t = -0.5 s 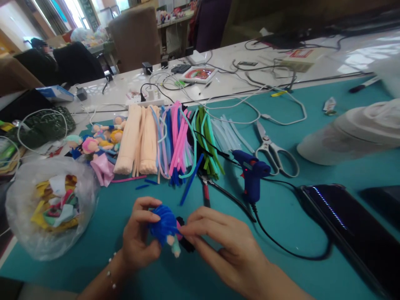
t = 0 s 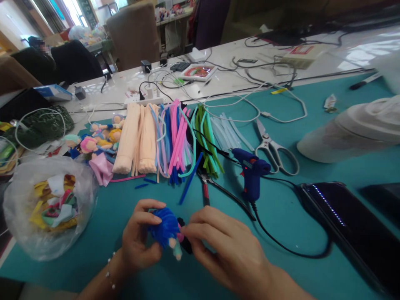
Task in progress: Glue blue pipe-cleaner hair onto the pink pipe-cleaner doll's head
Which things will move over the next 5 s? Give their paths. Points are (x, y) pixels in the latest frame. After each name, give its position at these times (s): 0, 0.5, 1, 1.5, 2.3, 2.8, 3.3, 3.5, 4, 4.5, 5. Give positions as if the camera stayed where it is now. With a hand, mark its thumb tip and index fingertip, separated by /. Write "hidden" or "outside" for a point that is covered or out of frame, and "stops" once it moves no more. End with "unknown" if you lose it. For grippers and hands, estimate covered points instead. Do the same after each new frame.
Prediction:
pink pipe-cleaner doll with blue hair: (173, 232) (171, 233) (172, 234) (171, 234) (171, 234) (176, 248) (178, 250) (179, 251) (180, 252) (180, 253) (178, 255)
left hand: (161, 235)/(160, 222) (161, 237)/(162, 225) (162, 238)/(163, 227) (161, 238)/(162, 228) (164, 245)/(168, 237) (162, 239)/(158, 224) (161, 234)/(157, 220) (159, 233)/(157, 220) (162, 236)/(160, 221) (162, 239)/(160, 223) (157, 232)/(157, 213)
right hand: (190, 230)/(181, 235) (188, 234)/(182, 239) (188, 231)/(184, 240) (185, 229)/(182, 243) (182, 235)/(177, 241) (189, 239)/(181, 239) (189, 238)/(176, 242) (185, 238)/(176, 243) (185, 238)/(177, 244) (188, 240)/(182, 252) (190, 238)/(185, 247)

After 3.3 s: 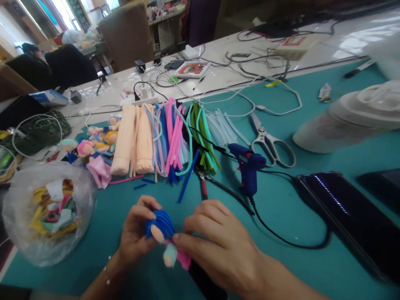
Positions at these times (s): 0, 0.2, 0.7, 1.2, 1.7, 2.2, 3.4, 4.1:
pink pipe-cleaner doll with blue hair: (176, 248) (177, 249) (177, 250) (178, 251) (176, 253) (170, 253) (167, 242) (174, 239)
left hand: (158, 233)/(154, 219) (157, 232)/(155, 219) (159, 235)/(157, 220) (159, 238)/(157, 222) (155, 231)/(154, 213) (165, 228)/(165, 209) (162, 212)/(164, 201) (162, 220)/(165, 203)
right hand: (185, 235)/(173, 240) (181, 236)/(173, 241) (181, 235)/(175, 242) (185, 238)/(180, 250) (186, 236)/(182, 245) (177, 228)/(177, 225) (175, 215)/(170, 207) (176, 219)/(170, 212)

